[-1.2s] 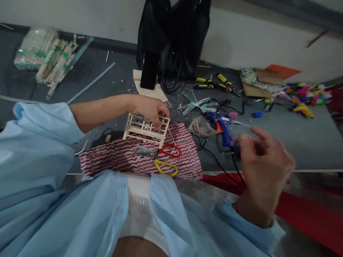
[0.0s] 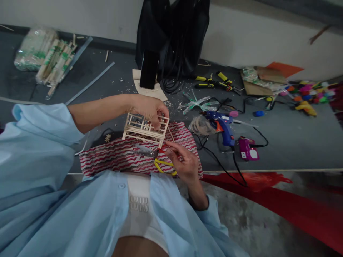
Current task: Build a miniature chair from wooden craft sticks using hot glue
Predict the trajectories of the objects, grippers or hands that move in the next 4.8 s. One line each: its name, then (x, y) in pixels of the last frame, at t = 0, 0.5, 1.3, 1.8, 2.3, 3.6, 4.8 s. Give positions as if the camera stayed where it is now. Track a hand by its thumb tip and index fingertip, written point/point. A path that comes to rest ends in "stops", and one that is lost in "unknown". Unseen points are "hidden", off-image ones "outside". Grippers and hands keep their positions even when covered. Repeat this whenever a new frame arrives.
left hand: (158, 132)/(166, 128) (159, 132)/(167, 127) (159, 132)/(167, 127) (159, 132)/(166, 127) (161, 133)/(167, 126) (163, 132)/(165, 126) (169, 113)/(152, 120)
right hand: (167, 149)/(163, 143) (165, 149)/(161, 143) (165, 149)/(161, 143) (164, 149)/(161, 143) (164, 149)/(161, 142) (164, 149)/(161, 143) (157, 125)/(156, 125)

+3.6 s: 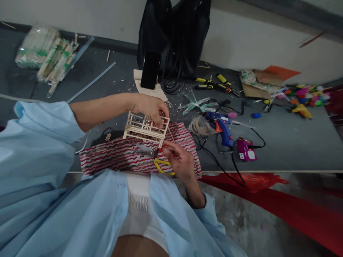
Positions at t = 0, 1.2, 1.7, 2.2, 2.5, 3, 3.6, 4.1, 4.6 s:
miniature wooden stick chair: (147, 128) (144, 131) (146, 129) (147, 132) (147, 132) (145, 132) (146, 131) (146, 129) (145, 118)
left hand: (163, 131)/(165, 126) (169, 113)/(152, 119) (134, 113)/(140, 109) (133, 127)/(137, 112) (136, 125)/(142, 117) (140, 125)/(144, 117) (140, 122)/(143, 113) (131, 122)/(131, 114) (130, 109)/(130, 107)
right hand: (164, 149)/(161, 142) (157, 124)/(156, 125) (173, 128)/(171, 125) (172, 133)/(172, 128) (162, 127)/(161, 116) (152, 130)/(150, 116) (155, 126)/(155, 114) (168, 124)/(166, 120) (164, 111)/(162, 108)

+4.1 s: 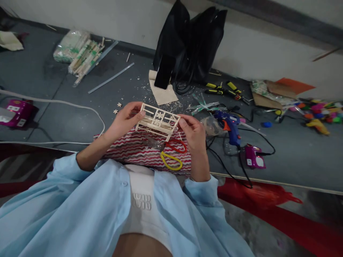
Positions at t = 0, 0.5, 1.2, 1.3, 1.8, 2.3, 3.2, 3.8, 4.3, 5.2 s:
miniature wooden stick chair: (158, 122) (157, 112) (157, 108) (158, 107) (153, 106) (153, 105) (153, 105) (149, 95) (147, 93) (153, 98)
scissors with red and yellow handles: (164, 148) (164, 148) (164, 148) (164, 148) (164, 148) (164, 148) (164, 148) (163, 148) (167, 151) (172, 138)
left hand: (145, 113)/(145, 107) (145, 102)/(145, 101) (149, 96)/(149, 96) (148, 97)/(148, 97) (142, 94)/(146, 92) (132, 84)/(146, 95) (147, 97)/(134, 78) (143, 97)/(129, 75) (143, 105)/(131, 80) (151, 117)/(142, 92)
right hand: (178, 119)/(176, 116) (176, 106)/(174, 104) (165, 98)/(162, 91) (165, 98)/(162, 94) (161, 108)/(156, 107) (167, 104)/(169, 104) (170, 98)/(171, 87) (169, 154)/(166, 140) (174, 157)/(169, 144) (174, 142)/(176, 131)

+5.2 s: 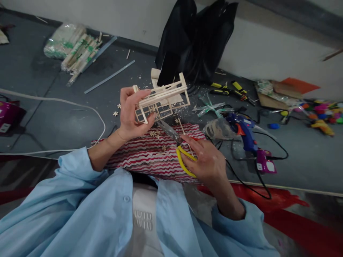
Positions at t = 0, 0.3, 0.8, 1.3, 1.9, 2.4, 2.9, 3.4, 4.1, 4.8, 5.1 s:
miniature wooden stick chair: (161, 100) (163, 102) (164, 105) (166, 107) (166, 109) (164, 107) (164, 106) (165, 106) (166, 109) stops
scissors with red and yellow handles: (180, 143) (180, 143) (180, 146) (178, 144) (179, 145) (182, 152) (178, 147) (177, 146) (181, 150) (182, 150) (191, 150)
left hand: (157, 122)/(148, 93) (161, 126)/(153, 95) (157, 124)/(150, 92) (157, 125)/(153, 94) (159, 122)/(154, 95) (155, 124)/(151, 92) (162, 124)/(154, 95) (163, 129)/(155, 97) (162, 125)/(154, 96) (158, 121)/(152, 93) (156, 117)/(148, 90)
right hand: (180, 148)/(182, 136) (180, 149)/(181, 137) (181, 152)/(179, 139) (177, 149)/(178, 137) (179, 150)/(177, 137) (181, 157)/(182, 145) (178, 153)/(179, 141) (177, 154)/(178, 141) (180, 155)/(181, 144) (180, 156)/(180, 145) (189, 156)/(191, 146)

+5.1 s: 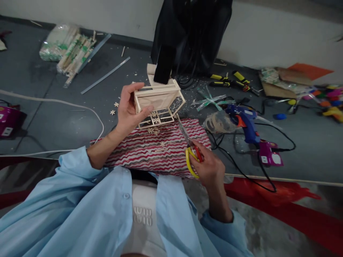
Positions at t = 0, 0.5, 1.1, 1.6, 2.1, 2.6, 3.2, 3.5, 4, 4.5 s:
miniature wooden stick chair: (159, 104) (163, 106) (166, 111) (165, 111) (159, 106) (161, 104) (163, 106) (159, 106) (157, 108) (156, 108)
scissors with red and yellow handles: (190, 145) (193, 149) (196, 155) stops
left hand: (151, 113)/(142, 85) (155, 118)/(147, 89) (161, 124)/(155, 97) (159, 123)/(154, 96) (148, 107)/(141, 85) (154, 116)/(147, 89) (156, 120)/(149, 92) (152, 107)/(144, 85) (145, 90)/(144, 98) (136, 90)/(139, 94)
right hand: (189, 152)/(191, 141) (175, 126)/(172, 120) (169, 124)/(165, 121) (162, 124)/(157, 123) (197, 114)/(194, 111) (158, 125)/(156, 120) (159, 123)/(158, 124) (180, 120)/(174, 126) (179, 119)/(182, 111) (171, 118)/(172, 111)

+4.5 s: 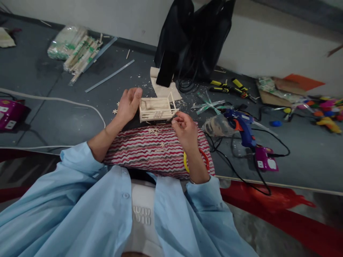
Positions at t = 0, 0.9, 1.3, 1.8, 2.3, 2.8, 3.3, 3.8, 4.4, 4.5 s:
small wooden flower cutout: (121, 127) (121, 127) (121, 127) (121, 127) (121, 127) (121, 127) (121, 128) (130, 127) (156, 128) (155, 129)
left hand: (139, 91)/(142, 95) (150, 104)/(150, 111) (153, 110)/(149, 111) (148, 114)/(148, 110) (149, 113)/(149, 111) (151, 115)/(151, 110) (125, 121)/(124, 122) (132, 126)/(131, 127) (157, 128)/(156, 126) (157, 129)/(156, 127)
right hand: (172, 120)/(173, 113) (171, 117)/(171, 118) (171, 118)/(172, 119) (171, 117)/(172, 117) (171, 117)/(172, 118) (169, 118)/(173, 119) (169, 117)/(172, 118) (168, 118)/(171, 118) (156, 134)/(152, 124) (155, 132)/(151, 126)

